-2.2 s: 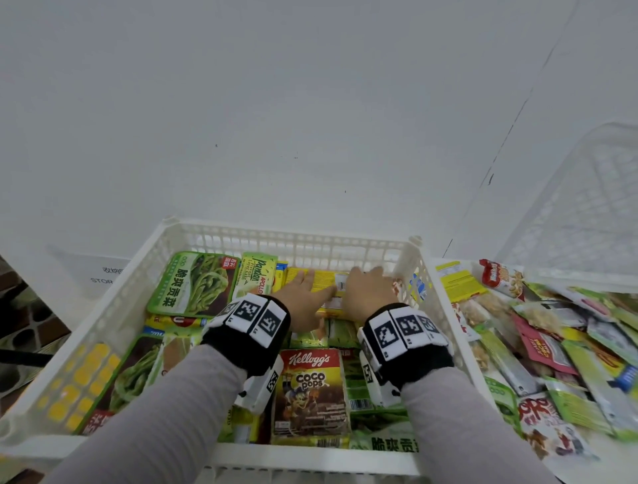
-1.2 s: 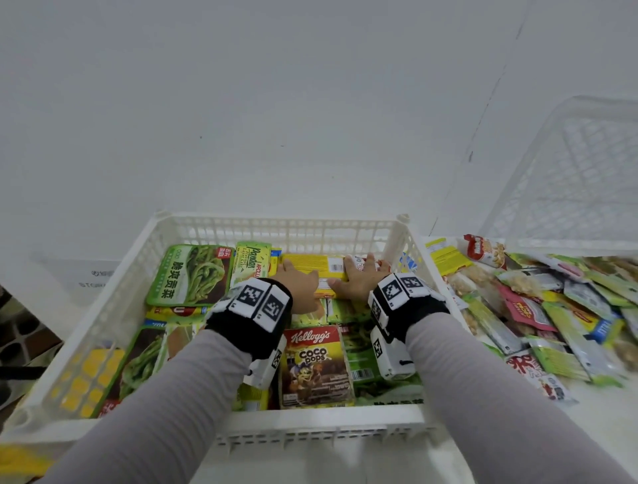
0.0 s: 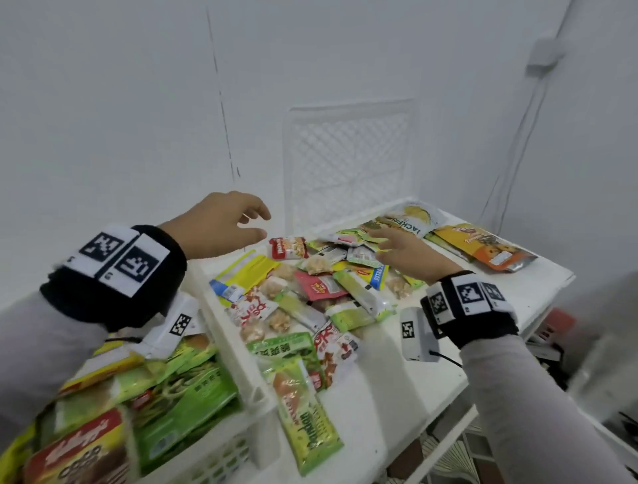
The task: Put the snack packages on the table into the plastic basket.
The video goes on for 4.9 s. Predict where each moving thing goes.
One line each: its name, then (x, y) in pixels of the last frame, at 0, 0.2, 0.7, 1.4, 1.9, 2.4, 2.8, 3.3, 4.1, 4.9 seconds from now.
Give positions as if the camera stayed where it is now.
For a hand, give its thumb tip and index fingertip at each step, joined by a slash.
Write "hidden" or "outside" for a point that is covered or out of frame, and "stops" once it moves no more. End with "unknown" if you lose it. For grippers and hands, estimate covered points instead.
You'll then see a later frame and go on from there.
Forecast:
green and white seaweed pouch: hidden (366, 254) (365, 243) (365, 230) (321, 239) (309, 253) (364, 279) (377, 266) (189, 255) outside
red and white Popo packet: hidden hidden hidden hidden hidden hidden hidden (353, 252) (142, 223) outside
green Pandan wafer packets: hidden hidden hidden (383, 243) (380, 245) (411, 248) (349, 255) (384, 300) (217, 305) outside
left hand: (267, 231)/(271, 218) (319, 238)/(321, 227) (369, 264)/(356, 232) (350, 231)/(350, 221) (300, 235)/(298, 228) (303, 250)/(286, 260) (342, 265)/(345, 271) (358, 256)/(361, 262) (147, 236)/(172, 245) outside
right hand: (375, 252)/(367, 232) (401, 253)/(401, 229) (367, 258)/(370, 247) (393, 260)/(397, 249) (400, 265)/(389, 246) (409, 234)/(397, 222) (371, 261)/(359, 261) (372, 247)/(356, 252) (172, 240)/(151, 238) outside

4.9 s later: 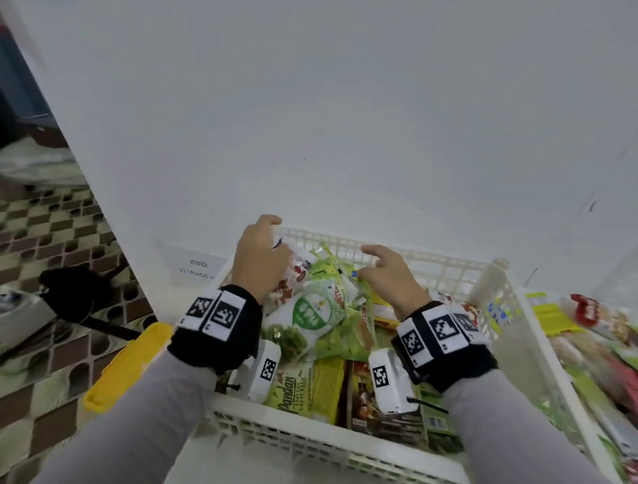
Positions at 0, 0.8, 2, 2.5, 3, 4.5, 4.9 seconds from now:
red and white Popo packet: (293, 271) hidden (271, 306) stops
clear and green snack sachet: hidden hidden hidden hidden hidden (352, 337) (367, 301)
green Pandan wafer packets: (339, 309) (360, 327) (454, 431) (465, 429) (444, 418) stops
left hand: (283, 243)/(283, 220) (343, 278)/(339, 275) (446, 397)/(441, 409) (439, 430)/(421, 424) (442, 378)/(430, 371) (351, 323)/(359, 299) (361, 264)/(358, 261)
right hand: (359, 270)/(358, 244) (372, 304)/(376, 291) (483, 390)/(488, 381) unknown

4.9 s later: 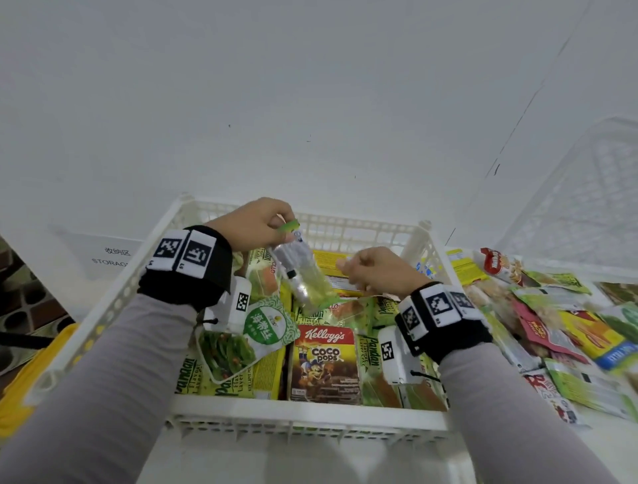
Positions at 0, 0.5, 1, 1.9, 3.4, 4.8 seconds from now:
green and white seaweed pouch: (249, 336) (249, 336) (249, 363) (342, 341) (413, 395) hidden
red and white Popo packet: (191, 288) (191, 288) (191, 288) (191, 288) (228, 281) (322, 250)
clear and green snack sachet: (302, 271) (364, 292) (378, 360) (375, 373) stops
left hand: (296, 235)/(292, 232) (326, 292)/(326, 268) (274, 321)/(288, 306) (344, 268)/(342, 265) (252, 243)/(242, 241) (304, 252)/(303, 248)
right hand: (334, 262)/(349, 278) (367, 283)/(364, 270) (385, 345)/(386, 339) (354, 270)/(347, 266) (384, 335)/(386, 324) (354, 248)/(337, 259)

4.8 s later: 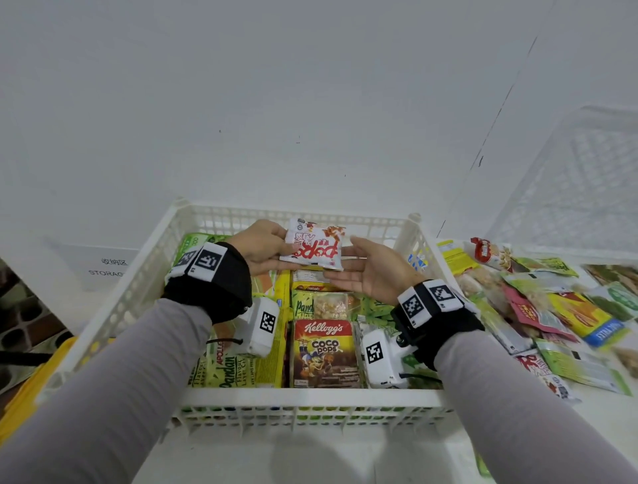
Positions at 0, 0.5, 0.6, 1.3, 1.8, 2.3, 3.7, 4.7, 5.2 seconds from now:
red and white Popo packet: (315, 244) (323, 268) (320, 274) (318, 272) (326, 292) (328, 304) (322, 303) stops
clear and green snack sachet: hidden hidden hidden hidden (210, 266) (210, 266) (234, 236) (236, 251) (232, 264)
small clear packet of nuts: (332, 305) (332, 305) (332, 305) (369, 270) hidden hidden hidden (367, 280) (367, 280)
green Pandan wafer packet: (186, 357) (186, 357) (186, 357) (186, 357) (186, 357) (186, 357) (186, 357) (187, 357) (197, 257)
left hand: (299, 249)/(298, 245) (299, 280)/(317, 259) (303, 271)/(317, 262) (298, 273)/(315, 261) (309, 296)/(319, 278) (311, 312)/(321, 277) (232, 194)/(235, 195) (231, 302)/(241, 302) (198, 216)/(216, 207)
right hand: (347, 242)/(332, 254) (334, 277)/(340, 279) (343, 294)/(341, 289) (389, 268)/(379, 262) (334, 287)/(342, 276) (331, 299)/(331, 283) (248, 243)/(258, 217) (248, 257)/(253, 265) (251, 261)/(255, 265)

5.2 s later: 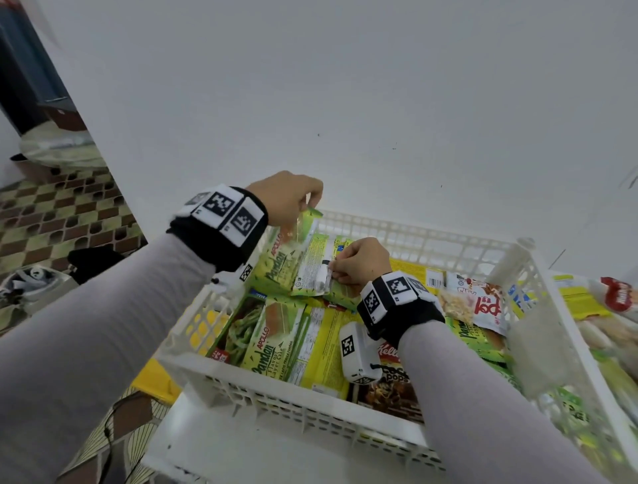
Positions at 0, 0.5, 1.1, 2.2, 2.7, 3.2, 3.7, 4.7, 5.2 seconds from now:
small clear packet of nuts: (456, 305) (456, 305) (456, 305) (451, 306) (512, 253) outside outside outside outside
green Pandan wafer packet: (286, 254) (298, 276) (289, 255) (281, 241) stops
left hand: (291, 215)/(308, 209) (290, 284)/(292, 249) (286, 289)/(306, 231) (449, 298)/(451, 294) (520, 245)/(518, 240) outside outside outside outside
right hand: (332, 264)/(335, 269) (312, 274)/(309, 247) (304, 297)/(311, 251) (466, 307)/(468, 299) (520, 253)/(514, 253) outside outside outside outside

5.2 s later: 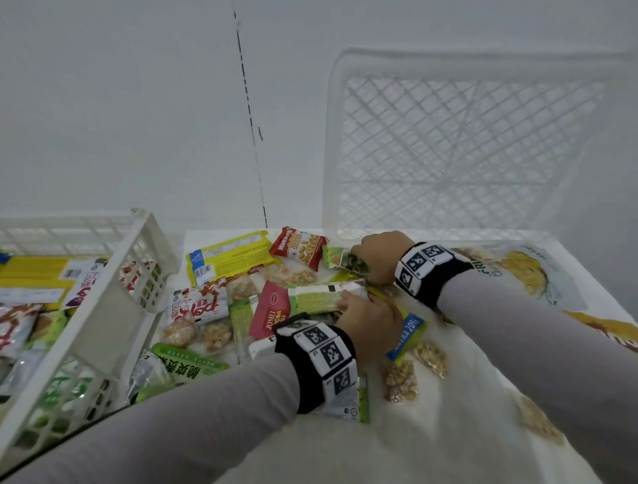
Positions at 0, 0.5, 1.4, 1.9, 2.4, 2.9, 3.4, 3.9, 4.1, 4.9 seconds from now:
green and white seaweed pouch: (354, 263) (357, 258) (363, 244) (310, 259) (316, 272) (328, 231) (67, 216) (26, 311) (28, 319) hidden
yellow packet with blue end: (231, 256) (231, 256) (270, 206) (247, 254) (250, 250) (247, 188) (27, 188) (6, 237) outside outside
yellow Extra 20% packet: (401, 327) (394, 319) hidden hidden hidden (266, 213) outside outside outside outside
green Pandan wafer packet: (337, 257) (337, 259) (332, 231) (280, 246) (282, 258) (294, 216) (44, 192) (8, 285) outside hidden
green Pandan wafer packet: hidden hidden (259, 275) (250, 302) (245, 308) (218, 267) outside outside outside outside
small red snack packet: (298, 247) (298, 247) (298, 247) hidden hidden hidden (82, 190) hidden hidden hidden
left hand: (377, 318)/(383, 299) (378, 342)/(380, 294) (246, 212)/(256, 210) (227, 246)/(220, 246) (228, 244)/(221, 241) (211, 184)/(208, 180) outside outside outside outside
right hand: (361, 273)/(361, 258) (360, 257)/(361, 259) (340, 223)/(359, 220) (286, 244)/(303, 243) (287, 249)/(302, 257) (312, 206)/(318, 209) (62, 181)/(85, 175) (19, 243)/(54, 218) outside outside/(3, 237)

